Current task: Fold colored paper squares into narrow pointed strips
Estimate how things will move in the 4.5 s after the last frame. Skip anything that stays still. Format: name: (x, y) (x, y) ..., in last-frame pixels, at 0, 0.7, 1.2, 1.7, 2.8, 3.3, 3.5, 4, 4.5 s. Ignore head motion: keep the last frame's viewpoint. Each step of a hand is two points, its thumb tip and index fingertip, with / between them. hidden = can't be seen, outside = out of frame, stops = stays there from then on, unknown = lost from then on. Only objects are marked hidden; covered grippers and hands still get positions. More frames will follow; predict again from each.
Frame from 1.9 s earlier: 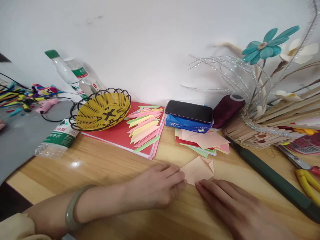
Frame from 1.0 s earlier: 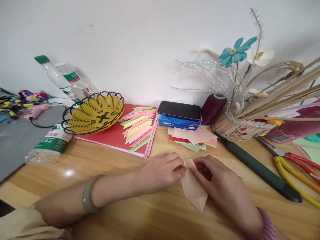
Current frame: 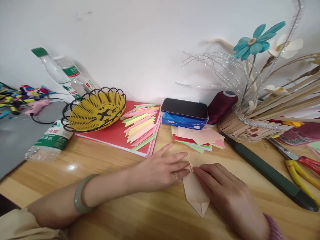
peach paper folded into a pointed strip: (195, 189) (196, 189) (196, 191) (196, 191) (196, 191) (192, 185) (197, 189) (197, 183) (193, 170)
left hand: (181, 177)/(190, 171) (187, 189)/(190, 172) (183, 183)/(192, 172) (184, 180)/(192, 172) (188, 180)/(193, 175) (186, 199)/(183, 191) (181, 189)/(184, 183) (184, 189)/(182, 187) (180, 171)/(181, 177)
right hand: (204, 179)/(193, 172) (203, 182)/(191, 172) (200, 179)/(191, 172) (205, 177)/(189, 162) (211, 187)/(197, 174) (205, 184)/(206, 189) (206, 185)/(198, 171) (217, 201)/(207, 188) (211, 186)/(204, 181)

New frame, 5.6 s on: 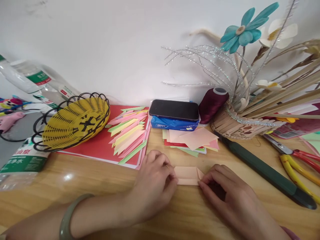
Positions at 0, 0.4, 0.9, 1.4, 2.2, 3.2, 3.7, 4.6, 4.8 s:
peach paper folded into a pointed strip: (186, 175) (187, 176) (186, 176) (188, 175) (185, 178) (186, 185) (184, 180) (185, 176) (185, 175)
left hand: (175, 176)/(175, 180) (174, 177)/(174, 180) (172, 177)/(172, 179) (181, 188)/(189, 182) (163, 187)/(170, 182) (180, 200)/(176, 191) (172, 186)/(173, 181) (172, 178)/(173, 182) (171, 177)/(174, 180)
right hand: (203, 180)/(206, 189) (203, 179)/(206, 188) (205, 179)/(207, 184) (219, 208)/(196, 190) (223, 217)/(200, 192) (213, 198)/(194, 179) (203, 192)/(193, 179) (202, 182)/(197, 180) (200, 177)/(197, 180)

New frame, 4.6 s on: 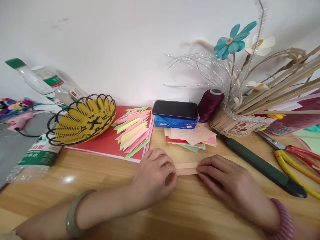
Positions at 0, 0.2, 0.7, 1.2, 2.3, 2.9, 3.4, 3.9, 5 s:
left hand: (174, 171)/(175, 174) (174, 170)/(176, 173) (177, 169)/(176, 172) (176, 171)/(176, 173) (176, 167)/(182, 168) (175, 184)/(183, 172) (173, 185)/(181, 172) stops
right hand: (202, 174)/(197, 173) (199, 170)/(197, 172) (200, 170)/(198, 171) (201, 173)/(200, 176) (200, 171)/(194, 165) (198, 174)/(190, 167) (197, 167)/(198, 171) (197, 163)/(199, 171) (196, 165)/(198, 171)

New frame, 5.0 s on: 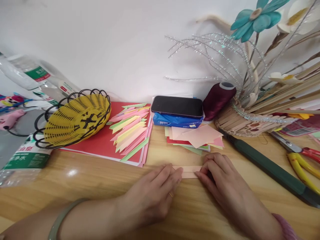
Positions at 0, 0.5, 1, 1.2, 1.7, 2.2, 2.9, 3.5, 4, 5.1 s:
peach paper folded into a pointed strip: (187, 172) (190, 173) (183, 178) (182, 178) (181, 181) (181, 182) (181, 181) (181, 180) (181, 181) (186, 177)
left hand: (173, 189)/(181, 176) (173, 187)/(182, 177) (182, 186)/(185, 181) (180, 183)/(187, 176) (177, 176)/(184, 172) (175, 176)/(183, 170) (162, 173)/(181, 170) (169, 184)/(184, 185) (172, 189)/(183, 192) (167, 200)/(178, 184)
right hand: (199, 169)/(202, 175) (210, 184)/(197, 173) (205, 194)/(187, 178) (200, 194)/(186, 175) (196, 195)/(182, 173) (195, 200)/(183, 174) (195, 203)/(182, 174) (194, 201)/(182, 173) (193, 198)/(185, 167) (204, 207)/(192, 174)

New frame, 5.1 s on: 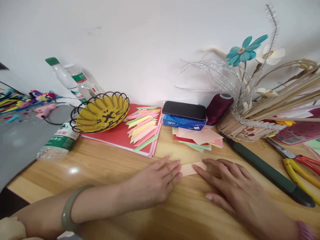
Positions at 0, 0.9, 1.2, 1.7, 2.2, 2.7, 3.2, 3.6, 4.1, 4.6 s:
peach paper folded into a pointed strip: (189, 169) (188, 170) (192, 171) (190, 170) (192, 171) (192, 170) (190, 170) (189, 170) (190, 171) (193, 175)
left hand: (172, 186)/(182, 175) (173, 179)/(175, 177) (181, 172)/(176, 173) (180, 171)/(177, 174) (182, 173)/(184, 176) (182, 170)/(182, 173) (179, 167)/(178, 169) (173, 165)/(178, 165) (175, 166)/(182, 168) (186, 175)/(188, 175)
right hand: (204, 196)/(195, 167) (204, 197)/(197, 169) (206, 189)/(200, 170) (204, 177)/(201, 176) (206, 179)/(202, 177) (203, 172)/(203, 176) (202, 167)/(207, 174) (204, 166)/(209, 171) (203, 170)/(201, 171) (202, 179)/(199, 179)

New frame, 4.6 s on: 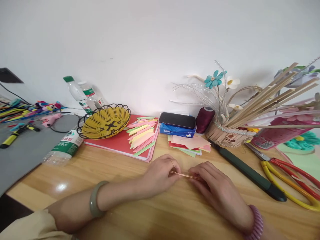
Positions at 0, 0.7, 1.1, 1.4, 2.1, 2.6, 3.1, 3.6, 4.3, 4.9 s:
peach paper folded into a pointed strip: (185, 175) (189, 180) (187, 185) (187, 178) (187, 208) (141, 134) hidden hidden hidden hidden
peach paper square: (195, 143) (195, 143) (195, 143) (195, 143) (195, 143) (195, 143) (192, 142) (179, 160) (181, 169) (181, 171)
left hand: (179, 176)/(180, 176) (190, 176)/(184, 180) (188, 184)/(186, 185) (183, 178)/(186, 181) (176, 207)/(175, 212) (136, 139)/(140, 138) (145, 150)/(150, 147) (166, 167)/(172, 158) (169, 174)/(169, 177) (163, 167)/(166, 163)
right hand: (192, 178)/(190, 179) (192, 180)/(191, 192) (188, 184)/(188, 194) (192, 179)/(191, 187) (199, 213)/(200, 213) (219, 165)/(213, 169) (203, 149)/(196, 140) (194, 169)/(182, 162) (195, 172)/(193, 176) (192, 168)/(192, 166)

